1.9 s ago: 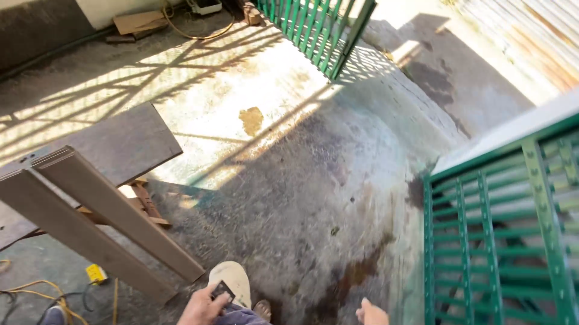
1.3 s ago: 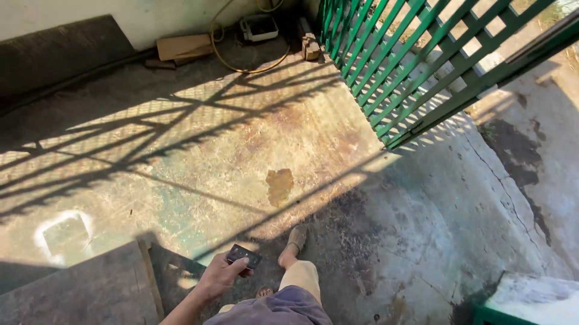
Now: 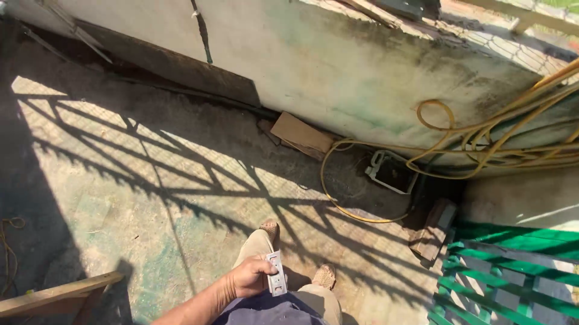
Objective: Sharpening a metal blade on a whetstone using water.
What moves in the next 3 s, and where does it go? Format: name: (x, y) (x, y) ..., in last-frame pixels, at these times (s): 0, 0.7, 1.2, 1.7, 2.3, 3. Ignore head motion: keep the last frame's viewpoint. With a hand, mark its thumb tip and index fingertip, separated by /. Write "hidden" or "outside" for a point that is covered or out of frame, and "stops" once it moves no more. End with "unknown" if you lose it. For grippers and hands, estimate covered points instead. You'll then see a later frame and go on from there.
slotted metal blade: (276, 274) (133, 103) (57, 60) (3, 54) outside hidden
left hand: (278, 272)/(283, 270) (135, 103)/(147, 108) (59, 60)/(66, 63) (4, 50)/(13, 55) outside (28, 108)/(39, 112)

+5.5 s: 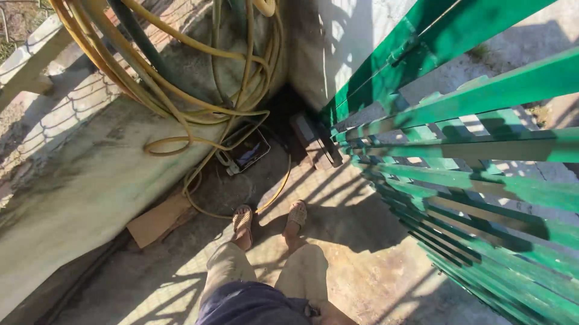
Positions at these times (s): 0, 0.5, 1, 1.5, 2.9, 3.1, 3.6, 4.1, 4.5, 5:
slotted metal blade: hidden (341, 284) (287, 203) (278, 203) stops
yellow hose with blue nozzle: (213, 108) (225, 209) (220, 192) (237, 178) (237, 177) (240, 178) stops
left hand: (143, 29)/(130, 28) (252, 203)/(243, 193) (224, 189)/(224, 183) (241, 182)/(237, 179) (245, 178)/(243, 177) (247, 181)/(242, 182) stops

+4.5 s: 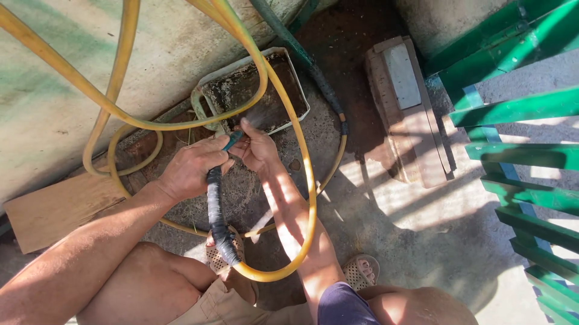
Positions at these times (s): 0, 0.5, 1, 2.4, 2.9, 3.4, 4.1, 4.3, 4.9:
yellow hose with blue nozzle: (229, 143) (223, 140) (228, 142) (115, 208) (38, 194) (223, 158) (256, 149) (242, 147) (241, 156)
cut-open plastic jug basin: (251, 96) (251, 96) (251, 96) (269, 134) (302, 86) (272, 119) (269, 129) stops
left hand: (230, 166)/(225, 156) (226, 167)/(220, 157) (204, 158)/(207, 148) (94, 239)/(97, 224) (43, 254)/(34, 253) (197, 184)/(192, 180) (245, 172)/(238, 168) (237, 168)/(228, 171) (237, 174)/(229, 177)
right hand: (244, 120)/(237, 129) (246, 119)/(239, 116) (244, 115)/(237, 116) (255, 183)/(265, 177) (343, 99)/(334, 96) (261, 158)/(265, 157) (280, 122)/(269, 128) (274, 121)/(261, 126) (270, 128)/(260, 132)

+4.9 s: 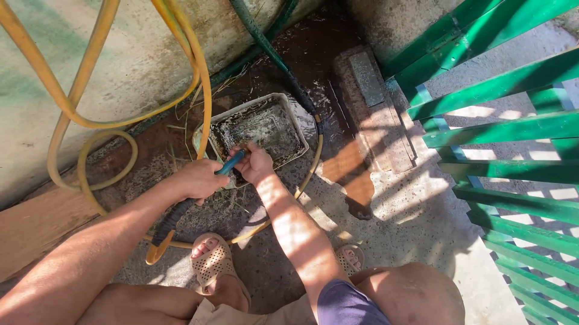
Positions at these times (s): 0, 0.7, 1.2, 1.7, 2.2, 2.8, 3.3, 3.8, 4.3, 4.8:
yellow hose with blue nozzle: (230, 163) (239, 168) (225, 173) (242, 171) (252, 165) (232, 186) (259, 156) (258, 132) (240, 167) (220, 182)
whetstone on wooden base: (375, 108) (375, 108) (375, 108) (375, 108) (353, 153) (357, 199) stops
left hand: (228, 180)/(219, 184) (227, 187)/(223, 182) (212, 197)/(209, 192) (219, 190)/(221, 192) (232, 180)/(234, 178) (217, 203)/(210, 198) (241, 172)/(232, 167) (235, 156)/(236, 142) (221, 182)/(221, 177) (208, 201)/(200, 198)
right hand: (251, 138)/(241, 142) (255, 143)/(250, 145) (242, 144)/(242, 147) (318, 106)/(353, 69) (332, 198)/(377, 175) (258, 187)/(262, 182) (249, 247)/(254, 240) (280, 243)/(292, 228) (266, 192)/(270, 187) (234, 144)/(230, 149)

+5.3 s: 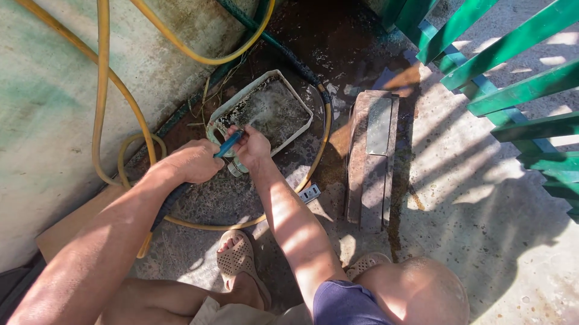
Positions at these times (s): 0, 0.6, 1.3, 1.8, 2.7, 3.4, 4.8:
yellow hose with blue nozzle: (228, 144) (231, 154) (225, 163) (227, 166) (229, 167) (232, 164) (242, 138)
left hand: (223, 163)/(215, 163) (222, 176)/(218, 174) (219, 180)/(209, 182) (219, 182)/(210, 186) (222, 184)/(214, 189) (224, 181)/(216, 185) (218, 160)/(218, 152)
right hand: (249, 123)/(241, 126) (256, 131)/(246, 134) (253, 140)/(243, 137) (253, 141)/(245, 139) (257, 143)/(251, 142) (260, 142)/(251, 144) (278, 119)/(273, 123)

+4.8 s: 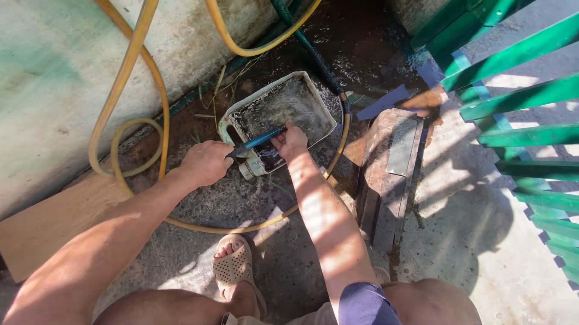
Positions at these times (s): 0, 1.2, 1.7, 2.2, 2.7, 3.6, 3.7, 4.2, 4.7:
slotted metal blade: (307, 206) (307, 206) (307, 206) (307, 206) (307, 206) (315, 202) (316, 202) (322, 199) (263, 119)
yellow hose with blue nozzle: (259, 141) (268, 121) (276, 126) (277, 117) (273, 107) (265, 100) (269, 106) stops
whetstone on wooden base: (391, 176) (391, 176) (391, 176) (391, 176) (391, 176) (391, 176) (391, 176) (391, 176) (377, 173)
left hand: (230, 161)/(229, 152) (232, 133)/(231, 135) (235, 136)/(236, 140) (246, 136)/(247, 136) (255, 135)/(249, 122) (250, 163)/(247, 152) (258, 188)/(254, 182) (317, 190)/(318, 189) (276, 131)/(269, 122)
right hand: (287, 122)/(283, 126) (301, 113)/(295, 118) (308, 112)/(302, 119) (300, 113)/(297, 117) (296, 151)/(299, 148) (332, 193)/(327, 192) (318, 201)/(317, 202) (349, 197)/(352, 193) (360, 245)/(392, 221)

